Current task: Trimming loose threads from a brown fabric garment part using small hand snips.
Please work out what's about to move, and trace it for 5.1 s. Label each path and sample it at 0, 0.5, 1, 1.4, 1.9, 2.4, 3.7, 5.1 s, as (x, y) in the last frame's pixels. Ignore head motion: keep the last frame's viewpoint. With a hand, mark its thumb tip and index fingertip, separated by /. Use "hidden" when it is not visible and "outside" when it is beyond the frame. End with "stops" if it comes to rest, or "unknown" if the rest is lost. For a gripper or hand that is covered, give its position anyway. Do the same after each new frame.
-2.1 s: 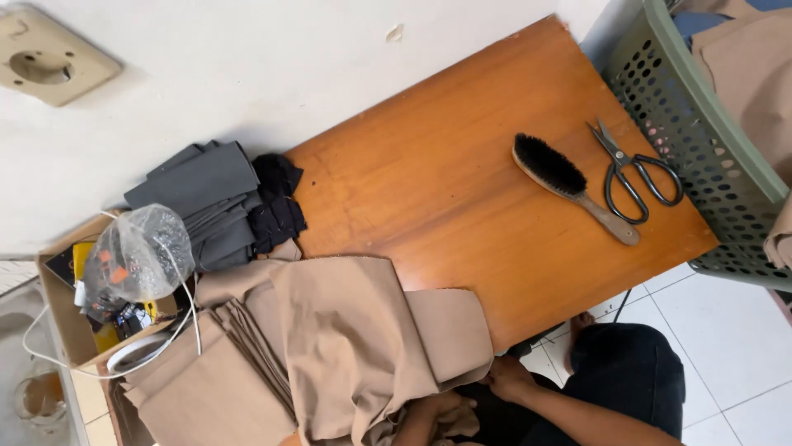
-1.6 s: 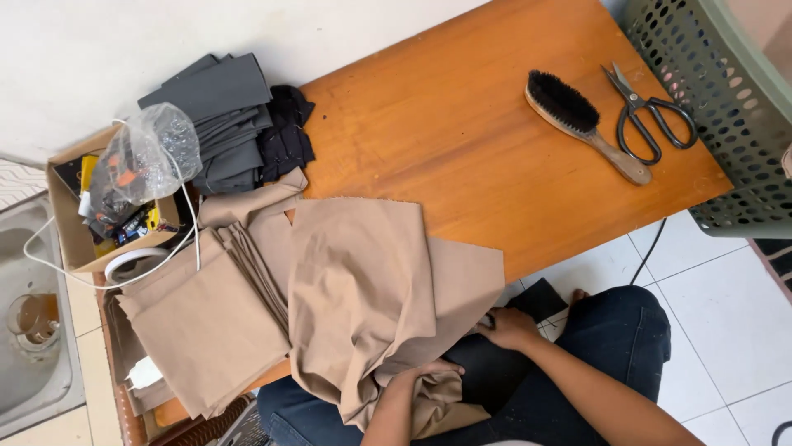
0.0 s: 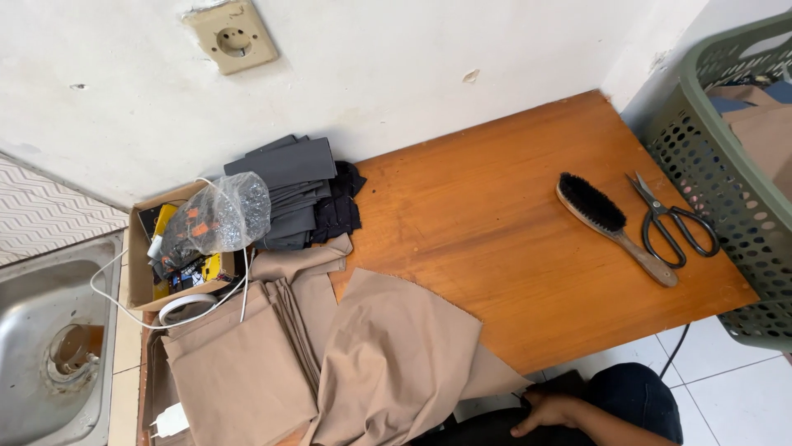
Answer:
brown fabric garment piece: hidden hidden (397, 363) (399, 366) (393, 394) (377, 414) outside outside
small black thread snips: (522, 399) (522, 402) (516, 406) (511, 410) (504, 416) outside outside outside
right hand: (510, 431)/(521, 394) (507, 427)/(512, 389) (503, 387)/(513, 368) (489, 390)/(499, 381) (498, 432)/(506, 425) outside outside outside

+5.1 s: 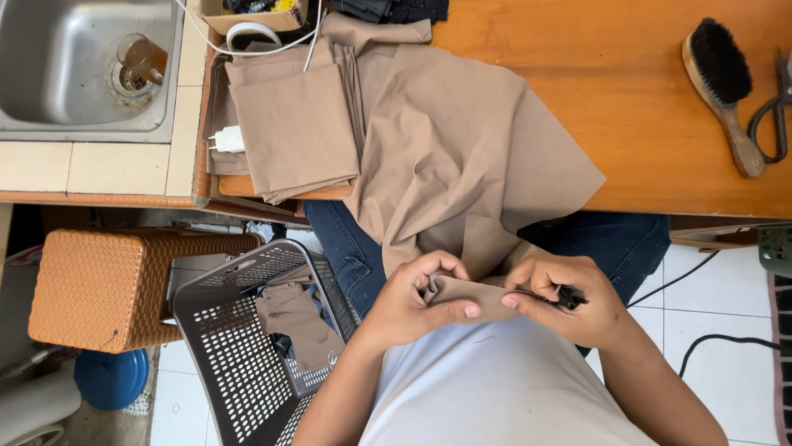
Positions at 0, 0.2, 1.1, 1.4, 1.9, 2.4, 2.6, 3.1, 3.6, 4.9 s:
brown fabric garment piece: (460, 167) (458, 168) (467, 188) (468, 187) (468, 184) (470, 182) (469, 183) (468, 182) (468, 183) (500, 169)
small black thread snips: (563, 297) (571, 318) (506, 336) (504, 334) (502, 332) (502, 332) (502, 332) (503, 329) (502, 329) (598, 323)
left hand: (476, 305)/(462, 287) (484, 312)/(476, 308) (503, 341)/(486, 333) (500, 343)/(488, 334) (500, 340)/(491, 329) (503, 343)/(493, 330) (504, 344)/(495, 331) (501, 344)/(495, 331) (502, 342)/(493, 327) (482, 232)/(479, 214)
right hand: (505, 294)/(560, 309) (521, 320)/(568, 320) (523, 333)/(517, 349) (520, 322)/(513, 348) (521, 315)/(515, 348) (521, 314)/(515, 351) (521, 315)/(513, 350) (522, 311)/(514, 348) (518, 316)/(505, 344) (564, 328)/(562, 328)

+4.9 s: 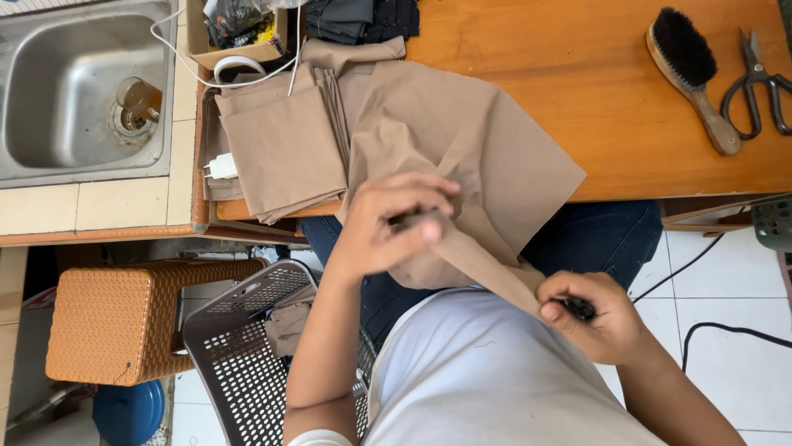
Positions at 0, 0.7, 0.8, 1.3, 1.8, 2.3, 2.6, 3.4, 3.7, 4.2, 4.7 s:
brown fabric garment piece: (464, 167) (406, 109) (339, 80) (349, 132) (340, 125) (332, 120) (340, 112) (335, 125) (332, 127) (342, 126) (340, 130)
small black thread snips: (575, 306) (561, 281) (558, 255) (541, 158) (530, 225) (513, 244) (503, 252) (490, 251) (498, 254) (511, 249) (511, 242)
left hand: (449, 226)/(448, 211) (288, 25)/(276, 5) outside (318, 95)/(316, 60) (440, 135)/(423, 91) (430, 139)/(440, 86) (479, 186)/(468, 148) (454, 224)/(449, 256) (451, 232)/(477, 248) (471, 221)/(464, 223) (461, 224)/(458, 226)
right hand: (543, 313)/(544, 315) (531, 292)/(548, 301) (531, 259)/(523, 260) (523, 171)/(528, 161) (512, 231)/(516, 229) (483, 244)/(499, 259) (475, 253)/(486, 261) (466, 254)/(476, 266) (476, 257)/(475, 264) (500, 244)/(494, 247) (523, 221)/(494, 236)

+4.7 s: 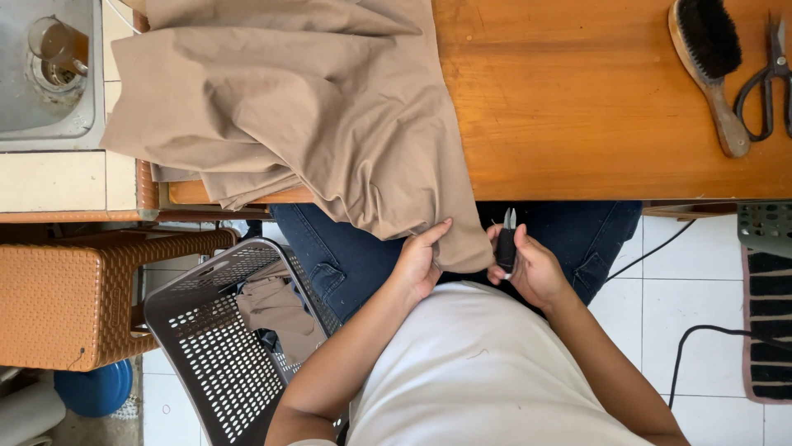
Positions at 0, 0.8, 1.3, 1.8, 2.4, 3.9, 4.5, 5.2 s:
small black thread snips: (506, 244) (506, 245) (473, 241) (474, 250) (472, 241) (468, 256) (458, 260) (465, 260)
left hand: (453, 222)/(448, 220) (500, 258)/(494, 233) (470, 228)/(471, 232) (485, 249)/(482, 244) (493, 245)/(490, 242) (450, 230)/(474, 240) (438, 228)/(462, 238) (446, 231)/(471, 239)
right hand: (521, 222)/(487, 235) (583, 231)/(500, 222) (505, 277)/(485, 231) (509, 279)/(492, 250) (505, 273)/(503, 253) (483, 275)/(477, 291) (485, 292)/(504, 284) (489, 272)/(510, 300)

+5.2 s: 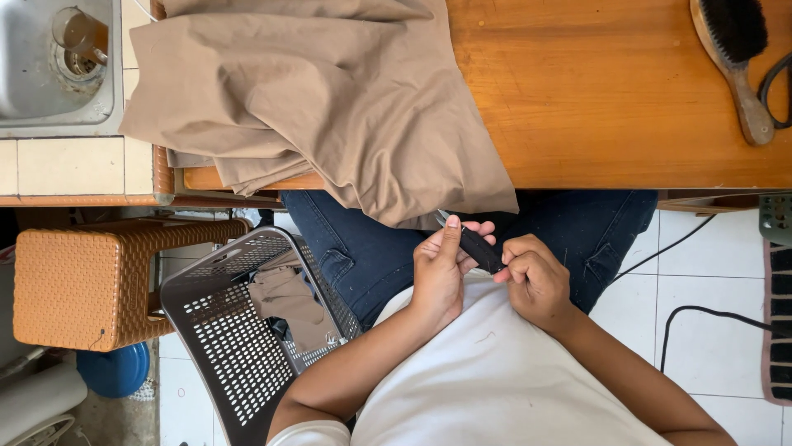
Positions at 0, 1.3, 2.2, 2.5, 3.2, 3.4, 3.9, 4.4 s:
small black thread snips: (474, 245) (472, 246) (472, 242) (477, 243) (480, 243) (456, 225) (478, 238) (477, 240)
left hand: (455, 216)/(480, 225) (456, 217)/(480, 224) (449, 210)/(475, 220) (457, 213)/(481, 224) (454, 206)/(477, 214) (436, 199)/(455, 197) (461, 216)/(475, 214) (465, 215)/(476, 219)
right hand: (497, 258)/(519, 286) (504, 258)/(503, 262) (504, 261)/(502, 258) (508, 253)/(507, 268) (521, 260)/(518, 272) (504, 265)/(516, 255) (499, 262)/(506, 249) (503, 253)/(502, 258)

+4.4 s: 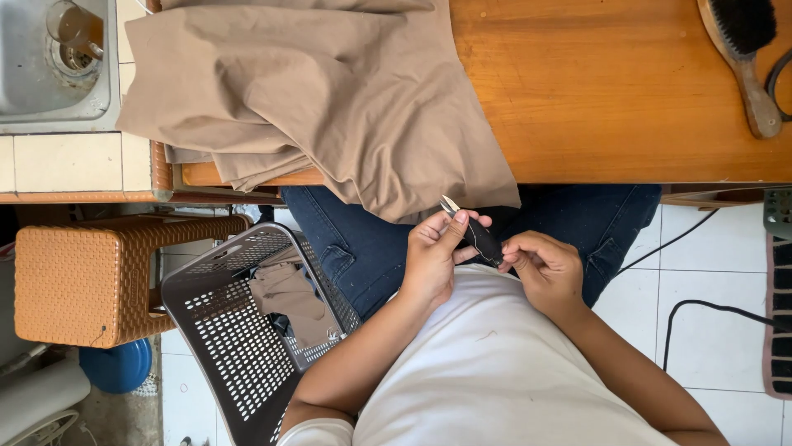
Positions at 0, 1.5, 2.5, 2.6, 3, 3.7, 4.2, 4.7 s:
small black thread snips: (478, 235) (463, 218) (360, 208) (340, 213) (438, 240) (456, 239) (462, 244) (455, 238)
left hand: (466, 210)/(477, 214) (446, 199)/(456, 197) (333, 198)/(344, 197) (310, 198)/(321, 200) (406, 199)/(419, 224) (432, 189)/(435, 222) (438, 196)/(441, 228) (429, 196)/(435, 221)
right hand: (505, 249)/(503, 254) (505, 234)/(503, 234) (770, 207)/(747, 219) (786, 224)/(767, 228) (504, 254)/(479, 205) (483, 246)/(479, 251) (504, 248)/(485, 267) (488, 252)/(471, 258)

